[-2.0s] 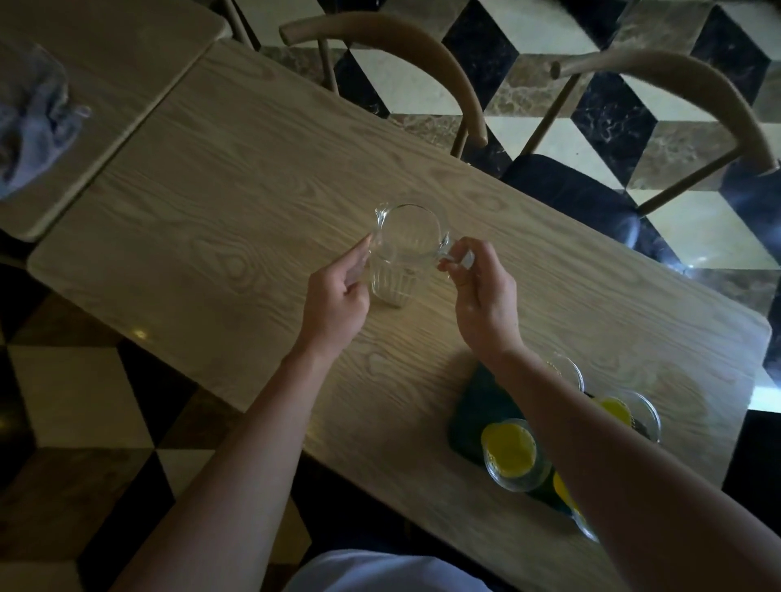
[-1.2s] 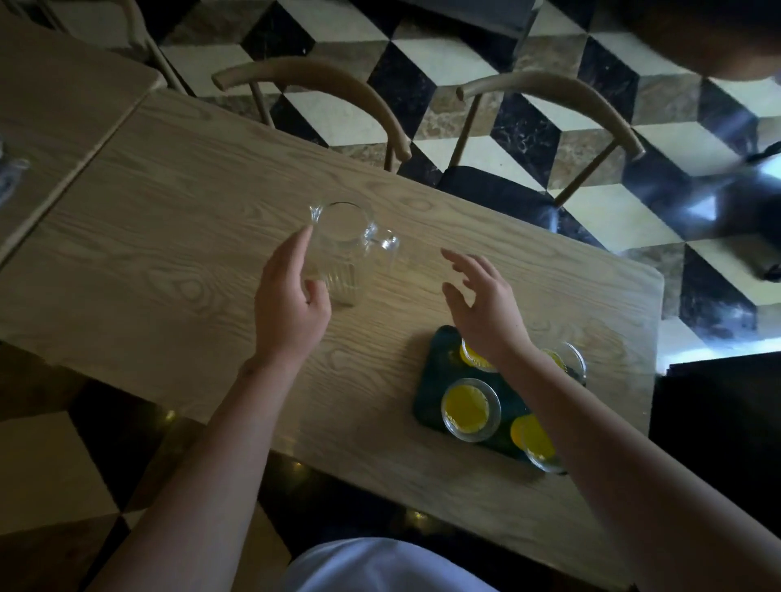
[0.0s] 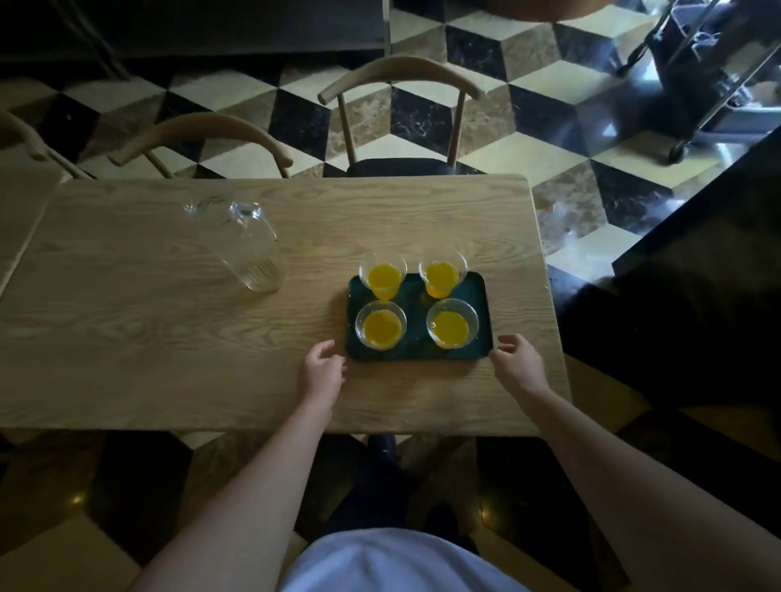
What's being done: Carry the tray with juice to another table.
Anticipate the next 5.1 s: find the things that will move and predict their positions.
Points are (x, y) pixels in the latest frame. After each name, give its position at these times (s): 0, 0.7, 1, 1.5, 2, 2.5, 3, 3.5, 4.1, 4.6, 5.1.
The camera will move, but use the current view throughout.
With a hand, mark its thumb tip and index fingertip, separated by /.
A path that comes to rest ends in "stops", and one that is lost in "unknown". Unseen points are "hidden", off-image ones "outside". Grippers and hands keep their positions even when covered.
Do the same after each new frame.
dark green tray with four cups of juice: (419, 317) (418, 317) (418, 317) (419, 319) (419, 318) (429, 292) (433, 225) (451, 98) outside hidden hidden
left hand: (338, 358)/(333, 340) (352, 323)/(343, 302) (353, 323)/(344, 296) (349, 330)/(345, 295) (353, 336)/(347, 296) (353, 303)/(348, 268) (329, 235)/(337, 201) (307, 111)/(321, 69) outside outside unknown
right hand: (495, 353)/(497, 339) (490, 320)/(496, 298) (489, 327)/(489, 298) (491, 335)/(490, 297) (495, 342)/(492, 301) (510, 319)/(511, 278) (540, 255)/(531, 209) (604, 132)/(579, 70) outside unknown

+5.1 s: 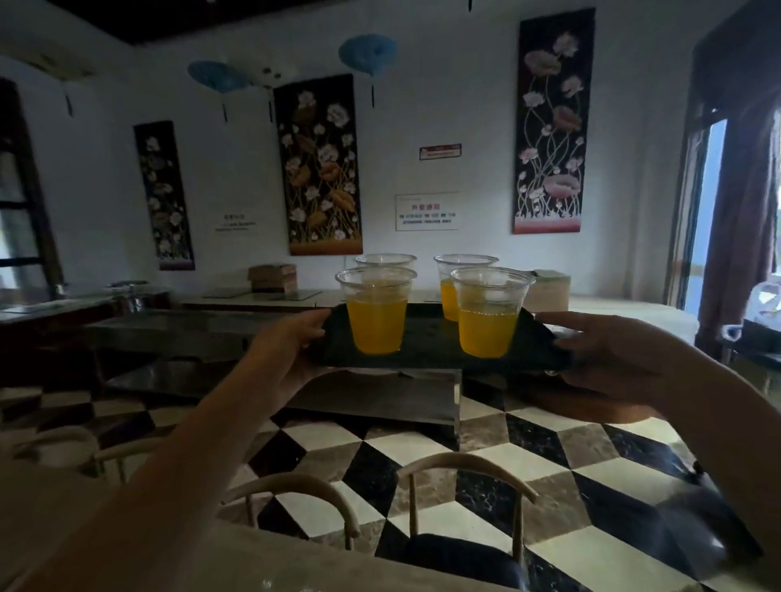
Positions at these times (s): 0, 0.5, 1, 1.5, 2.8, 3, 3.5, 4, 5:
dark green tray with four cups of juice: (433, 339) (391, 386) outside hidden hidden hidden hidden hidden outside
left hand: (320, 342)/(340, 317) (219, 402)/(243, 376) unknown
right hand: (546, 356)/(525, 321) (526, 373)/(492, 344) (332, 484)/(265, 452) unknown

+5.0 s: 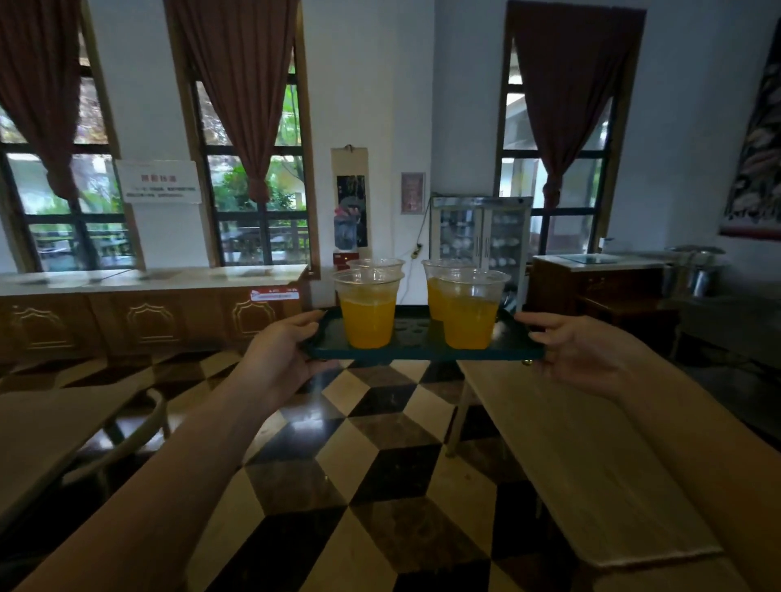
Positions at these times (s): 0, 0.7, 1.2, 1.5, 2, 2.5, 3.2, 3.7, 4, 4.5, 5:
dark green tray with four cups of juice: (420, 334) (429, 268) (465, 253) (483, 253) (509, 249) (537, 256) (584, 306) (574, 348) (566, 374) (550, 399) (548, 400)
left hand: (311, 331)/(325, 316) (376, 263)/(384, 256) (422, 250)/(428, 246) (444, 251)/(450, 247) (480, 243)/(488, 240) (515, 250)/(524, 245) (555, 299)/(569, 292) (546, 339)/(559, 337) (539, 360)/(551, 358) (523, 383)/(533, 385) (523, 385)/(535, 385)
right hand: (530, 346)/(514, 321) (488, 274)/(482, 263) (509, 259)/(506, 250) (522, 259)/(522, 250) (537, 259)/(542, 251) (556, 266)/(563, 257) (604, 322)/(620, 316) (587, 366)/(605, 361) (574, 395)/(595, 393) (556, 418)/(578, 418) (553, 419)/(574, 418)

